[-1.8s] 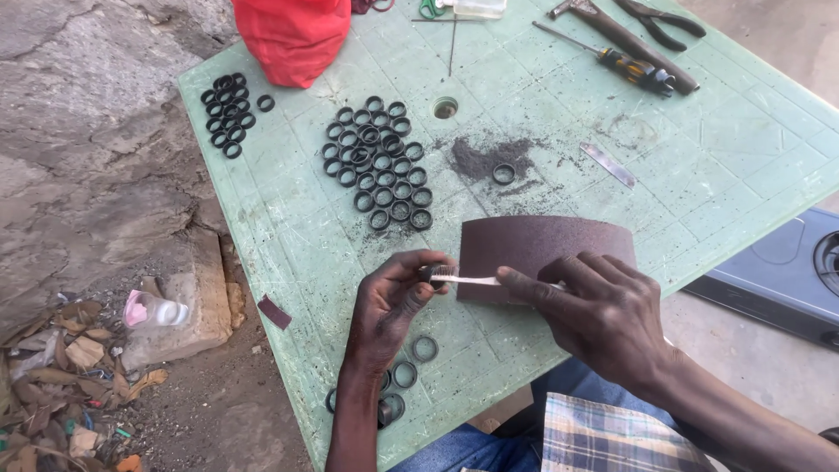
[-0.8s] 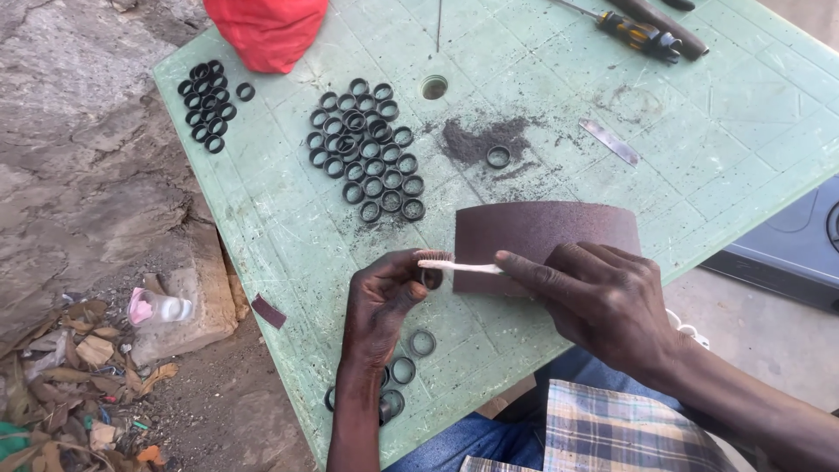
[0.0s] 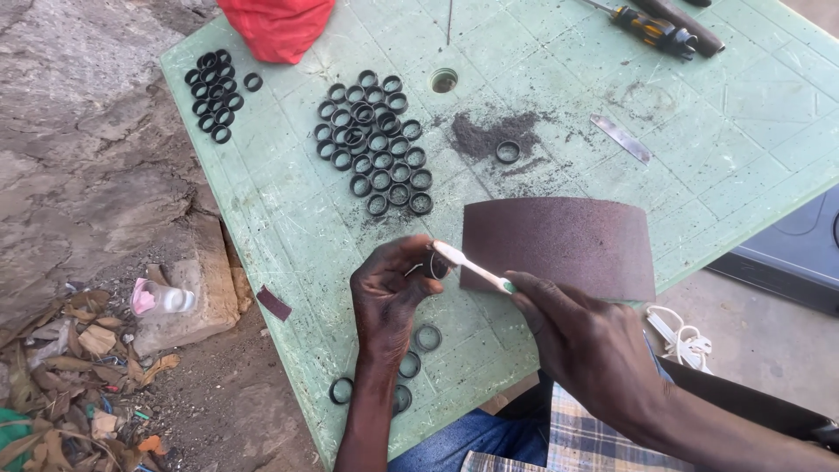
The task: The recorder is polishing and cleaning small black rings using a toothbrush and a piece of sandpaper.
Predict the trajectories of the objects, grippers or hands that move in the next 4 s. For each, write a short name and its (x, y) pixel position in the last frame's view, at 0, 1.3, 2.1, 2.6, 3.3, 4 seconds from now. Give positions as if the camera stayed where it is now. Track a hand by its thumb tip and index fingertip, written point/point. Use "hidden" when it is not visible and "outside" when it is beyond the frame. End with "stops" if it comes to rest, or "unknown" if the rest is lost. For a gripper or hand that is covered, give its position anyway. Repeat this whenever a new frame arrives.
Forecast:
white and green toothbrush: (485, 274) (489, 283) (470, 278) (479, 296) (487, 281) (522, 260)
small black ring: (437, 264) (436, 264) (416, 265) (424, 271) (427, 266) (419, 254)
left hand: (441, 283)/(422, 237) (428, 281)/(425, 254) (409, 280)/(407, 244) (409, 286)/(415, 250) (424, 283)/(416, 249) (427, 269)/(418, 237)
right hand: (521, 308)/(508, 282) (536, 296)/(513, 333) (514, 301)/(498, 320) (524, 303)/(508, 292) (525, 304)/(515, 322) (566, 282)/(550, 283)

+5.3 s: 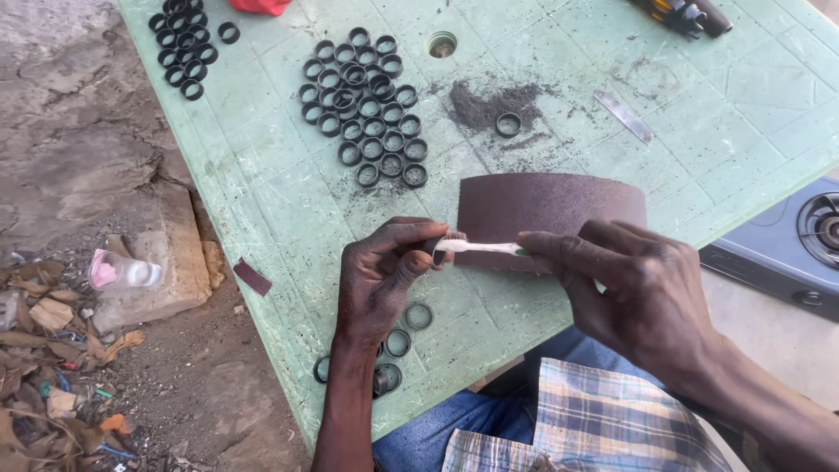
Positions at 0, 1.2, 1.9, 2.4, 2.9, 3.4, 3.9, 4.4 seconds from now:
white and green toothbrush: (496, 248) (486, 259) (462, 339) (495, 323) (532, 306) (573, 288) (510, 319) (507, 319)
small black ring: (438, 250) (415, 240) (400, 247) (221, 148) (214, 124) (206, 98) stops
small black ring: (418, 316) (418, 316) (418, 316) (418, 316) (418, 316) (424, 296) (449, 296) (430, 301)
left hand: (429, 256)/(443, 229) (416, 262)/(396, 202) (410, 261)/(387, 234) (225, 158)/(224, 154) (255, 114)/(234, 92) (420, 341)/(415, 302) (454, 345)/(448, 298) (432, 350)/(420, 312)
right hand: (558, 268)/(525, 241) (534, 287)/(519, 294) (530, 325)/(522, 351) unknown

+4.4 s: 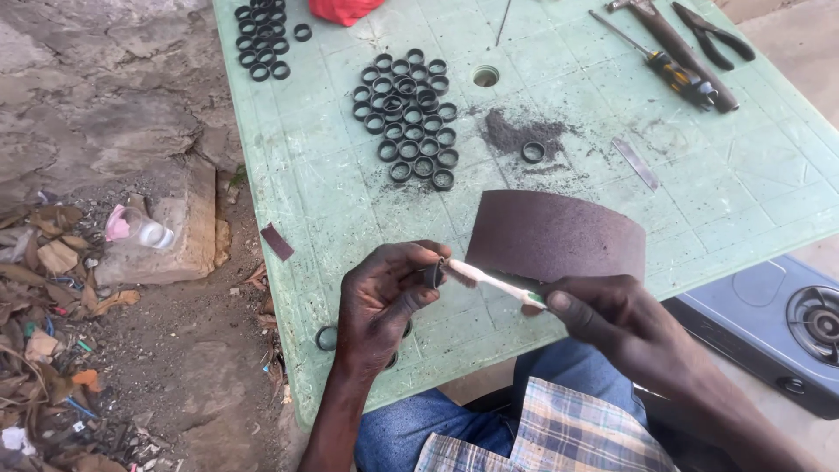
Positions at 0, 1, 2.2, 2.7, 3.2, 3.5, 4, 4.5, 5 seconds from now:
white and green toothbrush: (503, 286) (509, 282) (499, 284) (502, 280) (487, 325) (492, 267) (497, 283) (486, 302) (510, 268)
left hand: (438, 294)/(435, 260) (435, 278)/(439, 250) (444, 278)/(445, 260) (436, 274)/(435, 246) (435, 270)/(426, 239) (442, 272)/(435, 238) (433, 269)/(426, 238) (432, 269)/(420, 245) (451, 276)/(432, 233)
right hand: (550, 313)/(533, 318) (549, 303)/(534, 281) (547, 307)/(528, 292) (549, 307)/(531, 297) (546, 322)/(525, 325) (538, 298)/(523, 284) (531, 310)/(517, 303) (546, 309)/(526, 329) (556, 300)/(540, 285)

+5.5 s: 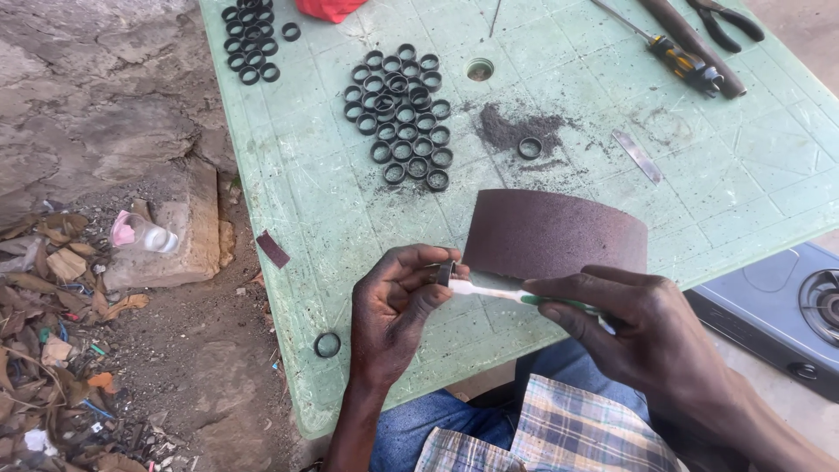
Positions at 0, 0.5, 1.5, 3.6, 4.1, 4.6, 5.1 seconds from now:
white and green toothbrush: (503, 294) (497, 284) (493, 288) (560, 371) (565, 298) (556, 289) (493, 271)
small black ring: (446, 275) (447, 277) (434, 272) hidden hidden (282, 45) (282, 45)
small black ring: hidden hidden hidden (381, 326) (402, 322) (442, 263) (448, 263)
left hand: (451, 289)/(442, 255) (451, 291)/(449, 256) (441, 290)/(428, 244) (290, 48)/(270, 20) (407, 344)/(382, 305) (434, 285)/(439, 255) (439, 279)/(444, 252)
right hand: (548, 316)/(529, 289) (554, 305)/(534, 282) (545, 311)/(526, 299) (640, 337)/(629, 342) (609, 318)/(575, 320) (615, 311)/(605, 280) (566, 287)/(520, 275)

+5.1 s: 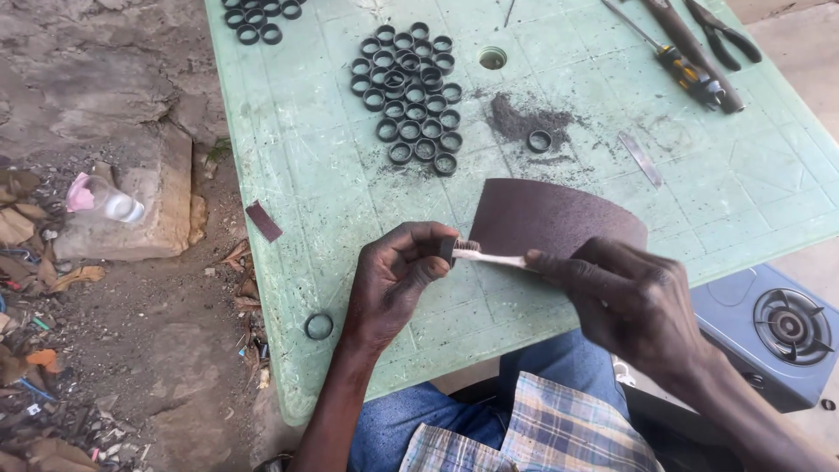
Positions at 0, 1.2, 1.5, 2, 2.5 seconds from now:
right hand: (577, 280)/(534, 265) (559, 301)/(538, 285) (577, 295)/(544, 269) (570, 298)/(552, 275) (586, 303)/(544, 272)

